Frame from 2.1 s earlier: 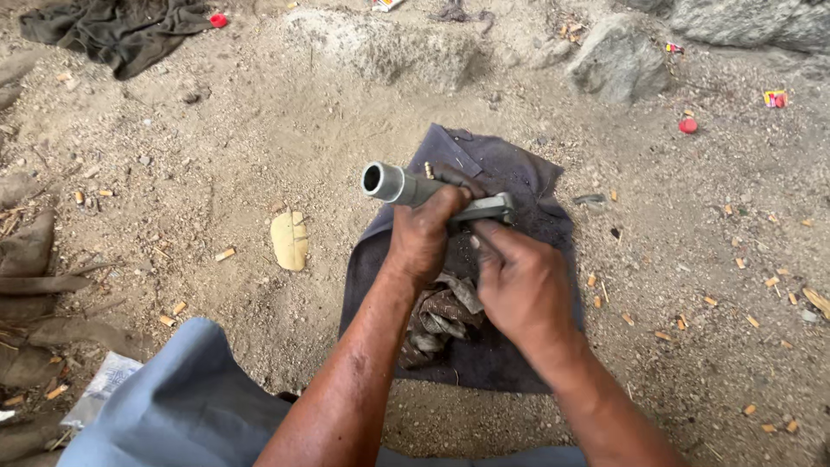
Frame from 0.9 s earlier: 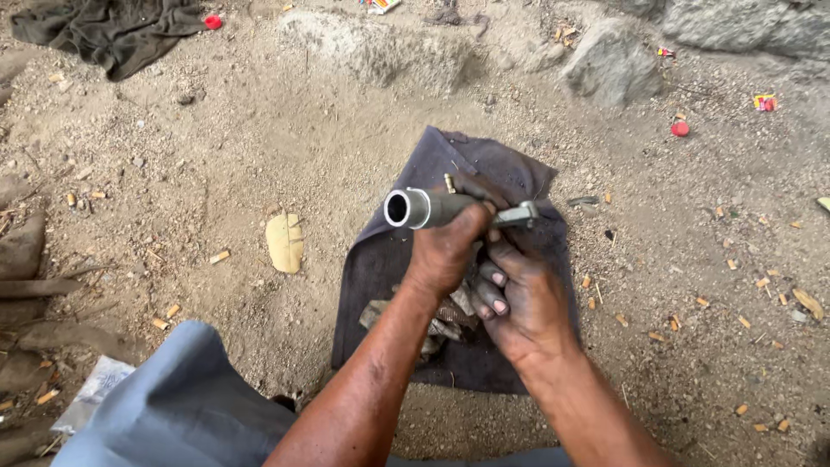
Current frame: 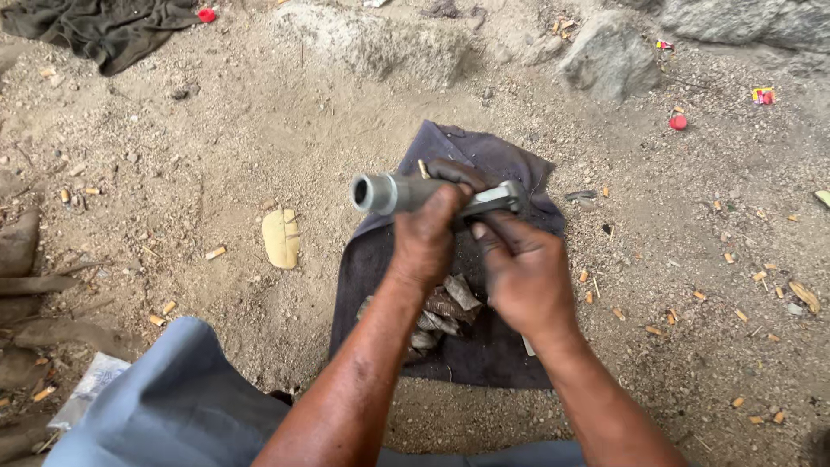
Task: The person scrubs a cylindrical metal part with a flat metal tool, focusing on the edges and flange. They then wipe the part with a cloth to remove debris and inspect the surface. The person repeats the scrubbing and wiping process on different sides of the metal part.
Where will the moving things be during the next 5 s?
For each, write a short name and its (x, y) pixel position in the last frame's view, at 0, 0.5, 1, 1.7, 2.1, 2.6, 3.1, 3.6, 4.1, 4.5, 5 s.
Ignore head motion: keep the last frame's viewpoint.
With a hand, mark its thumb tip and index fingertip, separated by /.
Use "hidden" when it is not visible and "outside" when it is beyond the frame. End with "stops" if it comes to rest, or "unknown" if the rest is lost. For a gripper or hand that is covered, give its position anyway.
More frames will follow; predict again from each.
silver flanged metal pipe: (434, 196) (433, 195) (411, 180) (516, 169) (489, 170) (494, 180) (495, 187) (499, 192) (447, 160) (470, 162) (491, 178)
dark reddish sandpaper roll: hidden hidden (552, 227) (541, 209) (535, 197) (508, 229) (513, 239) (529, 217) (544, 195) (495, 243) (505, 245)
left hand: (458, 190)/(467, 186) (458, 187)/(466, 186) (420, 165)/(432, 166) (501, 200)/(480, 146) (459, 169)/(502, 158) (465, 170)/(480, 149) (471, 188)/(491, 162) (477, 192)/(495, 170) (411, 169)/(445, 133) (434, 176)/(464, 143) (463, 188)/(485, 158)
right hand: (480, 235)/(472, 224) (481, 237)/(473, 225) (542, 225)/(527, 212) (509, 217)/(504, 195) (527, 205)/(530, 201) (491, 224)/(492, 206) (489, 229)/(489, 224) (489, 231)/(488, 225) (547, 209)/(534, 212) (477, 237)/(481, 219) (483, 229)/(488, 228)

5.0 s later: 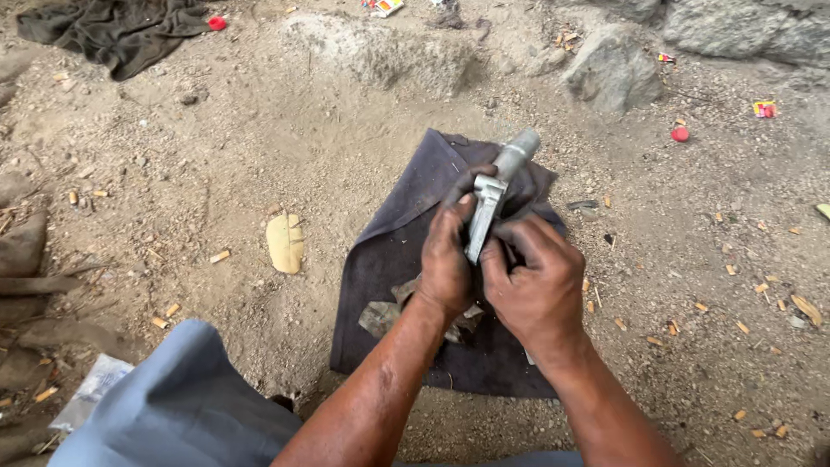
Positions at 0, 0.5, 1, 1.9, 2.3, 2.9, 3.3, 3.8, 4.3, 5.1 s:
silver flanged metal pipe: (495, 187) (470, 175) (475, 168) (460, 179) (480, 186) (471, 174) (453, 184) (429, 214) (433, 223) (432, 224)
dark reddish sandpaper roll: (508, 253) (527, 236) (502, 250) (465, 253) (483, 243) (511, 236) (491, 245) (494, 253) (492, 251) hidden
left hand: (467, 197)/(490, 168) (441, 183)/(464, 155) (444, 199)/(462, 161) (418, 186)/(458, 150) (444, 192)/(472, 166) (449, 191)/(440, 133) (442, 188)/(454, 141) (400, 170)/(423, 192) (409, 177)/(425, 194) (408, 184)/(426, 199)
right hand: (487, 237)/(492, 236) (500, 233)/(501, 223) (481, 240)/(483, 233) (469, 253)/(473, 263) (470, 247)/(475, 255) (509, 243)/(512, 242) (481, 245)/(488, 229) (467, 248)/(473, 238) (474, 239)/(478, 233) (472, 243)/(474, 244)

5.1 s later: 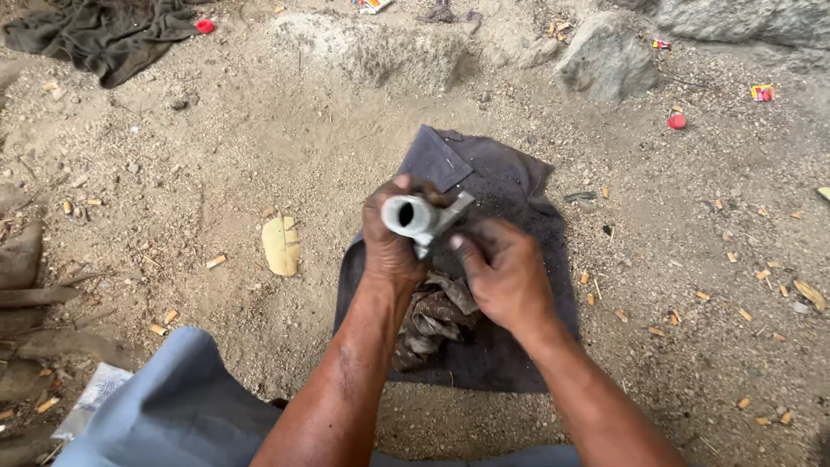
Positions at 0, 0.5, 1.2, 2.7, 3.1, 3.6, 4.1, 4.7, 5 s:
silver flanged metal pipe: (420, 221) (434, 224) (435, 227) (418, 198) (386, 198) (411, 200) (426, 201) (417, 202) (393, 181)
dirty grey-brown rag: (433, 319) (433, 319) (433, 319) (436, 294) (457, 287) (435, 297) (423, 313) (432, 302) (424, 307)
left hand: (393, 181)/(414, 196) (399, 189)/(421, 190) (405, 187)/(416, 207) (391, 165)/(426, 178) (363, 160)/(384, 177) (404, 153)/(414, 177) (446, 160)/(441, 185) (436, 170)/(442, 182) (406, 127)/(400, 172)
right hand: (463, 238)/(465, 238) (458, 244)/(459, 242) (464, 232)/(466, 229) (445, 275)/(462, 272) (511, 249)/(516, 244) (462, 267)/(460, 258) (460, 302)/(438, 279) (472, 298)/(480, 290) (471, 282)/(459, 274)

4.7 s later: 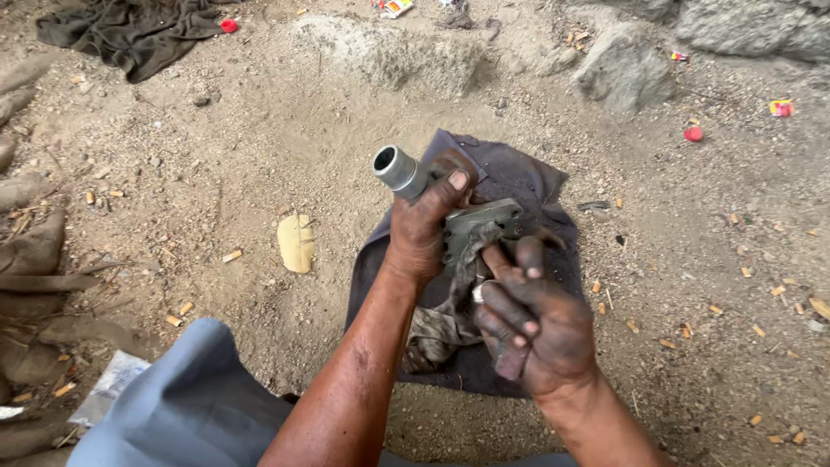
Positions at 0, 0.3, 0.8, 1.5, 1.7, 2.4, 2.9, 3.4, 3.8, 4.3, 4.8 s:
silver flanged metal pipe: (441, 208) (415, 186) (417, 189) (474, 193) (506, 180) (484, 197) (472, 202) (493, 189) (470, 183) (509, 201) (487, 194)
dark reddish sandpaper roll: (503, 311) hidden hidden hidden (530, 307) (552, 280) (565, 262) (544, 231) (533, 242) (523, 269) (506, 270)
dirty grey-brown rag: (451, 306) (440, 311) (438, 311) (472, 301) (478, 303) (436, 322) (452, 324) stops
left hand: (461, 178)/(465, 189) (431, 135)/(422, 178) (442, 144)/(430, 175) (508, 180)/(476, 184) (537, 217)/(486, 161) (509, 204)/(491, 187) (495, 192)/(477, 165) (524, 245)/(506, 169) (437, 167)/(471, 149) (505, 189)/(515, 175) (457, 171)/(496, 165)
right hand: (489, 304)/(498, 296) (486, 289)/(475, 280) (482, 265)/(486, 274) (506, 248)/(502, 224) (518, 236)/(511, 216) (475, 274)/(489, 260) (586, 225)/(574, 200) (548, 234)/(543, 211) (523, 242)/(528, 227) (500, 258)/(511, 260) (488, 267)/(497, 264)

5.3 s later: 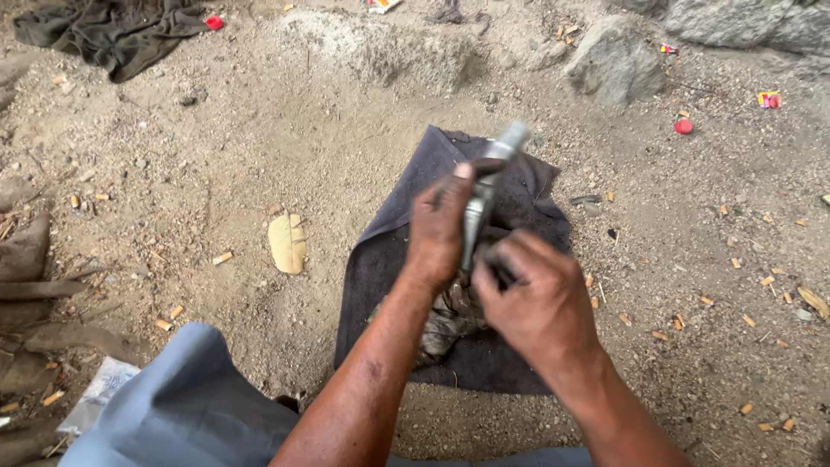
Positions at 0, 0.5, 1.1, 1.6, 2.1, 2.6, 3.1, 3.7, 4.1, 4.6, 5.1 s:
silver flanged metal pipe: (485, 192) (492, 197) (484, 191) (461, 183) (465, 186) (467, 187) (450, 195) (448, 199) (458, 198) (463, 194) (451, 206)
dark reddish sandpaper roll: (498, 266) (511, 256) (505, 264) (485, 251) (487, 256) (484, 260) (468, 270) (473, 269) (478, 270) (476, 259) (478, 254)
left hand: (462, 173)/(491, 172) (469, 172)/(505, 174) (451, 163)/(491, 164) (437, 177)/(460, 135) (442, 188)/(466, 142) (436, 190)/(469, 146) (424, 191)/(450, 146) (419, 194)/(449, 149) (427, 192)/(460, 147) (430, 189)/(463, 144) (417, 190)/(444, 163)
right hand: (480, 260)/(486, 261) (483, 244)/(490, 248) (480, 249)/(489, 246) (470, 246)/(474, 236) (468, 254)/(470, 248) (467, 253)/(470, 242) (451, 276)/(454, 267) (461, 275)/(458, 267) (466, 273)/(464, 263) (455, 248)/(458, 233) (469, 250)/(467, 237)

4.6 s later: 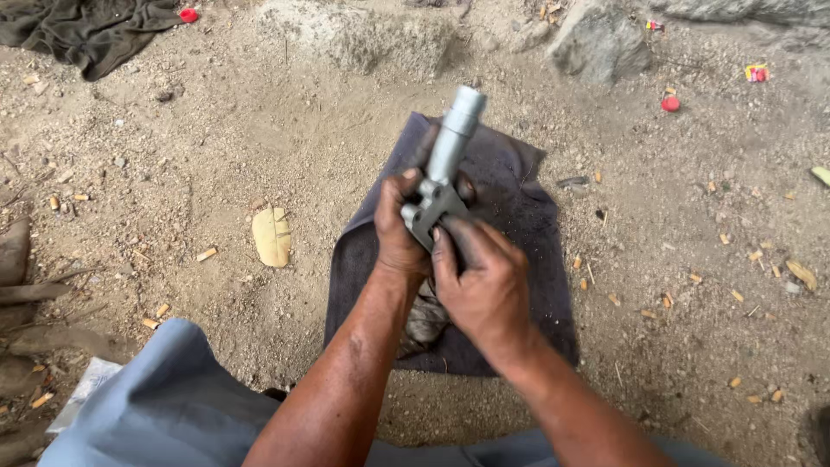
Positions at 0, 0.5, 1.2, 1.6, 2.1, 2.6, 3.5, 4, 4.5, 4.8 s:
silver flanged metal pipe: (441, 175) (431, 189) (372, 177) (396, 193) (365, 197) (380, 207) (381, 210) (369, 205) (395, 204) (397, 204)
dark reddish sandpaper roll: (454, 240) (460, 236) (471, 232) (452, 241) (434, 242) (443, 247) (449, 250) (485, 241) (449, 244) (450, 244)
left hand: (406, 171)/(439, 124) (395, 173)/(422, 145) (300, 171)/(385, 167) (370, 155)/(417, 179) (348, 153)/(383, 183) (358, 164)/(397, 190) (368, 169)/(398, 198) (360, 153)/(385, 188) (372, 156)/(409, 180) (374, 166)/(416, 191)
right hand: (433, 230)/(435, 214) (451, 233)/(448, 220) (456, 242)/(455, 224) (430, 241)/(428, 235) (434, 242)/(431, 245) (431, 245)/(428, 243) (435, 251)/(432, 239) (475, 241)/(468, 231) (439, 229)/(438, 221) (435, 232)/(436, 233)

